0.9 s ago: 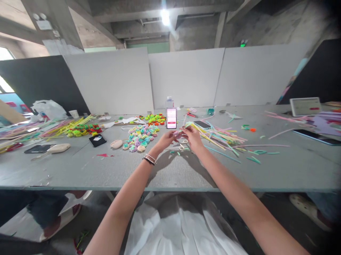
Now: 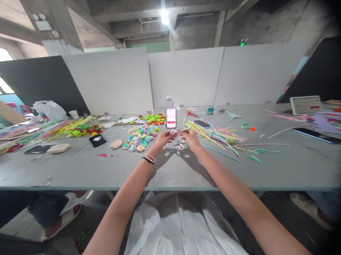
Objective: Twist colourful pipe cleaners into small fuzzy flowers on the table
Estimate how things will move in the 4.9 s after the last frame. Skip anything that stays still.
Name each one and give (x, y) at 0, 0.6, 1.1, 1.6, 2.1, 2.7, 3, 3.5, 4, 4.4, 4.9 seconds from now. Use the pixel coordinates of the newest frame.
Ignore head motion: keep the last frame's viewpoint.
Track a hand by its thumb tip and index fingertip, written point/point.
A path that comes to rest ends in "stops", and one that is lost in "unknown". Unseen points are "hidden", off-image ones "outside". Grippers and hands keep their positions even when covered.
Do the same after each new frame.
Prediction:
left hand: (177, 133)/(177, 134) (182, 136)/(182, 136) (181, 135)/(182, 135) (179, 136)/(177, 128) (176, 139)/(177, 128) (177, 136)/(177, 136) (178, 137)/(177, 138) (181, 140)/(181, 141) (181, 141)/(182, 142) (182, 141)/(180, 143) (181, 141)/(180, 132)

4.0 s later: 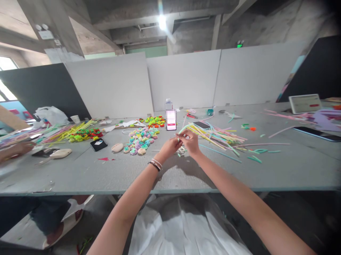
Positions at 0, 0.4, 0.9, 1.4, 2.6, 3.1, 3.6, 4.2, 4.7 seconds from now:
lilac pipe-cleaner flower with mint green stem: (180, 135) (179, 135) (179, 136) (178, 134) (178, 131) (173, 137) (172, 140) stops
left hand: (182, 143)/(183, 144) (182, 143)/(181, 145) (181, 143)/(181, 134) (179, 135)/(182, 136) (174, 132)/(176, 131) (169, 128)/(172, 132) (168, 127)/(170, 133) (170, 130)/(172, 133) (172, 131)/(172, 136)
right hand: (177, 133)/(180, 138) (176, 134)/(179, 139) (179, 130)/(181, 136) (184, 126)/(186, 132) (183, 127)/(184, 131) (172, 141)/(173, 143) (171, 144)/(169, 147) (171, 147)/(168, 150) (173, 147)/(168, 150)

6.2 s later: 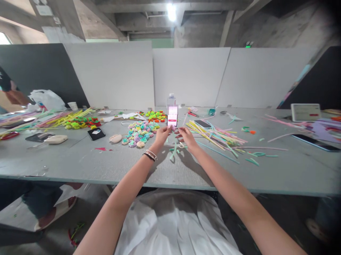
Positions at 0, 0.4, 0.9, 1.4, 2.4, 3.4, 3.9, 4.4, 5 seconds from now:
left hand: (173, 125)/(174, 132) (177, 128)/(179, 131) (177, 128)/(180, 132) (176, 127)/(179, 131) (178, 127)/(181, 131) (176, 127)/(177, 135) (173, 126)/(171, 124) (174, 127)/(174, 134) (171, 123)/(172, 124)

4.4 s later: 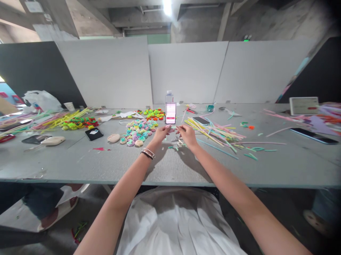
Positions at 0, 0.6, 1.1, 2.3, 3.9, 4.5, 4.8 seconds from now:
left hand: (172, 125)/(172, 131) (168, 120)/(169, 121) (171, 121)/(169, 128) (174, 124)/(170, 131) unknown
right hand: (177, 126)/(176, 130) (174, 127)/(176, 132) (176, 125)/(177, 128) (170, 135)/(174, 141) (174, 128)/(176, 127) (176, 125)/(178, 128) (172, 130)/(173, 130)

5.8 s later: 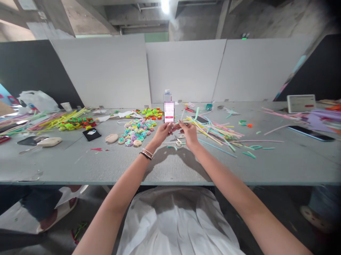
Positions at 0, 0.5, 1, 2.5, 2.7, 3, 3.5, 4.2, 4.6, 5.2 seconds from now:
lilac pipe-cleaner flower with mint green stem: (177, 125) (178, 124) (179, 124) (175, 131) (173, 132) (171, 127) stops
left hand: (173, 123)/(176, 125) (176, 127)/(178, 126) (174, 128)/(177, 128) (177, 139)/(179, 122) (176, 135)/(179, 122) (173, 126)/(176, 120) (175, 128)/(177, 122) (175, 125)/(174, 131) (172, 122)/(174, 121) (175, 124)/(176, 123)
right hand: (179, 120)/(177, 124) (180, 121)/(180, 122) (180, 121)/(182, 123) (175, 126)/(177, 128) unknown

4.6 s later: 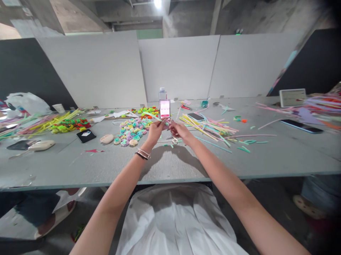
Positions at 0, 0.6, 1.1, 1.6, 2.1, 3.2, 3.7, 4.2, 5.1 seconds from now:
lilac pipe-cleaner flower with mint green stem: (165, 123) (166, 124) (164, 122) (166, 122) (167, 122) (168, 122) (171, 123) (166, 125) (173, 124)
right hand: (170, 121)/(170, 130) (167, 127)/(170, 129) (168, 123)/(168, 130) (169, 126)/(170, 128) (167, 127)/(172, 130) (165, 127)/(168, 135) (167, 122)/(169, 132) (172, 119)/(173, 129) (178, 123)/(173, 123)

